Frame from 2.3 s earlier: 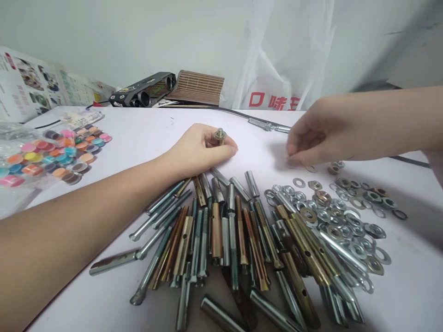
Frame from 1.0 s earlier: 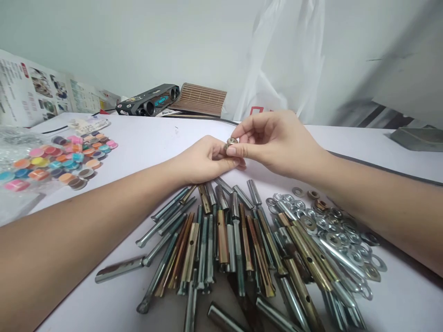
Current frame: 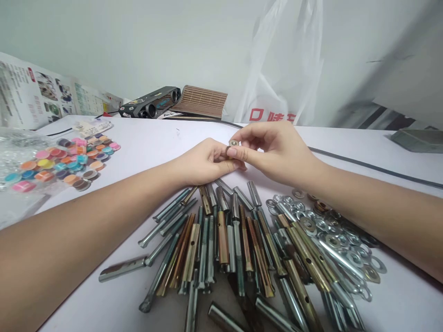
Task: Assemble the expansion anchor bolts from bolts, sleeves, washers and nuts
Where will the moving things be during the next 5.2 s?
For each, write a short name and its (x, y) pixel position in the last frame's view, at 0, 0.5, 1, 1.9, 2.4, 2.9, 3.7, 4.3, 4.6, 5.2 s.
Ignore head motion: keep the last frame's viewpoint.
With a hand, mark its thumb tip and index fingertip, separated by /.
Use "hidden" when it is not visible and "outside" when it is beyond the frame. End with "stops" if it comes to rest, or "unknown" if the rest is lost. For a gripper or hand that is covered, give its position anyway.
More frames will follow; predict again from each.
brass anchor bolt with sleeve and washer: (233, 153) (232, 154) (231, 154) (232, 154) (231, 155) (232, 154) (252, 142) (264, 144) stops
hex nut: (235, 144) (234, 145) (232, 146) (233, 147) (232, 148) (234, 148) (267, 138) (276, 147) stops
left hand: (245, 167)/(232, 174) (247, 171)/(231, 175) (247, 170)/(236, 174) (254, 172)/(229, 174) (247, 171)/(239, 174) (246, 171)/(235, 174) (238, 131)/(237, 148) (236, 124)/(235, 160) (240, 141)/(236, 165) (227, 176)/(238, 177)
right hand: (227, 159)/(228, 150) (227, 160)/(229, 148) (244, 141)/(236, 141) (241, 156)/(237, 141) (247, 146)/(240, 143) (244, 151)/(241, 151) (261, 130)/(272, 148) (283, 132)/(289, 146) (271, 155)/(293, 159) (257, 224)/(305, 205)

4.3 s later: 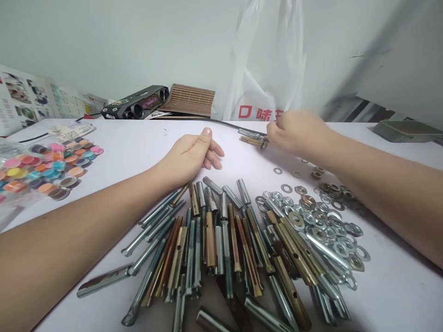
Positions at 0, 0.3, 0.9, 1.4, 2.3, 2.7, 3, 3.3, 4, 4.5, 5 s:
brass flared bolt: (259, 238) (259, 238) (259, 238) (251, 204) (228, 151) (221, 150) (223, 151) (224, 152) (226, 152) stops
brass expansion sleeve: hidden hidden hidden hidden hidden hidden hidden (290, 302) (290, 302) (263, 205) (242, 128)
left hand: (221, 121)/(224, 159) (226, 139)/(224, 164) (215, 175)/(226, 176) (220, 174)/(228, 174) (234, 165)/(225, 165) (231, 166)/(225, 163) (233, 167)/(224, 166) (232, 168)/(224, 166) (228, 168)/(214, 167) (232, 168)/(217, 168) (233, 168)/(228, 167)
right hand: (271, 128)/(277, 142) (260, 151)/(281, 154) (245, 223)/(290, 200) (242, 191)/(281, 180) (284, 183)/(312, 168) (302, 206)/(322, 190) (279, 180)/(316, 175) (283, 182)/(319, 169) (269, 227)/(323, 214) (315, 283)/(395, 293) (254, 125)/(266, 145)

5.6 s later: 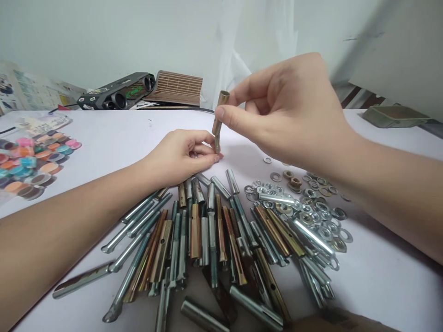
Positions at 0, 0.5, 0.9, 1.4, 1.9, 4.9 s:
brass expansion sleeve: (220, 113) (218, 139) (216, 147) (216, 146) (217, 148) (216, 152)
brass flat washer: hidden hidden hidden (282, 196) (224, 145) (217, 142)
right hand: (228, 111)/(240, 133) (230, 130)/(236, 137) (297, 191)/(281, 197) (283, 196)/(277, 185) (217, 138)/(241, 154) (279, 140)/(296, 166)

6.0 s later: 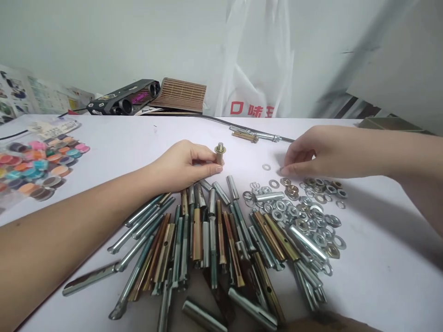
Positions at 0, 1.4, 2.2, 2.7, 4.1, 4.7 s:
hex nut: (282, 170) (218, 144) (219, 144) (219, 143) (225, 148) hidden
left hand: (223, 170)/(222, 170) (221, 170)/(219, 177) (221, 170)/(221, 177) (221, 169)/(219, 177) (223, 171)/(221, 176) (225, 165)/(226, 160)
right hand: (280, 173)/(292, 174) (220, 151)/(213, 144) (217, 159)/(215, 132) (219, 156)/(214, 132) (217, 157)/(211, 155) (229, 155)/(230, 147)

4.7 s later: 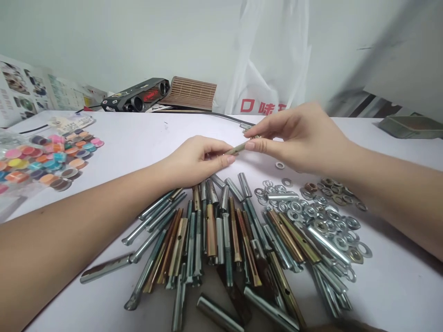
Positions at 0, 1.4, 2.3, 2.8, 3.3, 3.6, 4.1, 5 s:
brass flared bolt: (239, 148) (284, 140) (283, 141) hidden hidden hidden hidden (283, 144)
brass expansion sleeve: (239, 148) (284, 140) (281, 140) hidden hidden hidden hidden (282, 144)
copper-toned flared bolt: (234, 229) (234, 229) (234, 229) (234, 229) (234, 229) (235, 231) (246, 178) (232, 148)
left hand: (238, 161)/(237, 157) (230, 154)/(230, 150) (230, 132)/(230, 162) (226, 164)/(231, 166) (222, 192)/(229, 189) (238, 228)/(233, 202) (263, 171)/(244, 162) (242, 167)/(231, 161)
right hand: (244, 150)/(244, 142) (291, 143)/(304, 137) (300, 158)/(311, 142) unknown

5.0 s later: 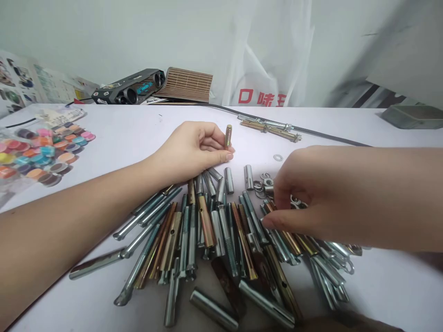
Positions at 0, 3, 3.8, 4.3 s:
silver flat washer: hidden (238, 123) (228, 136) hidden

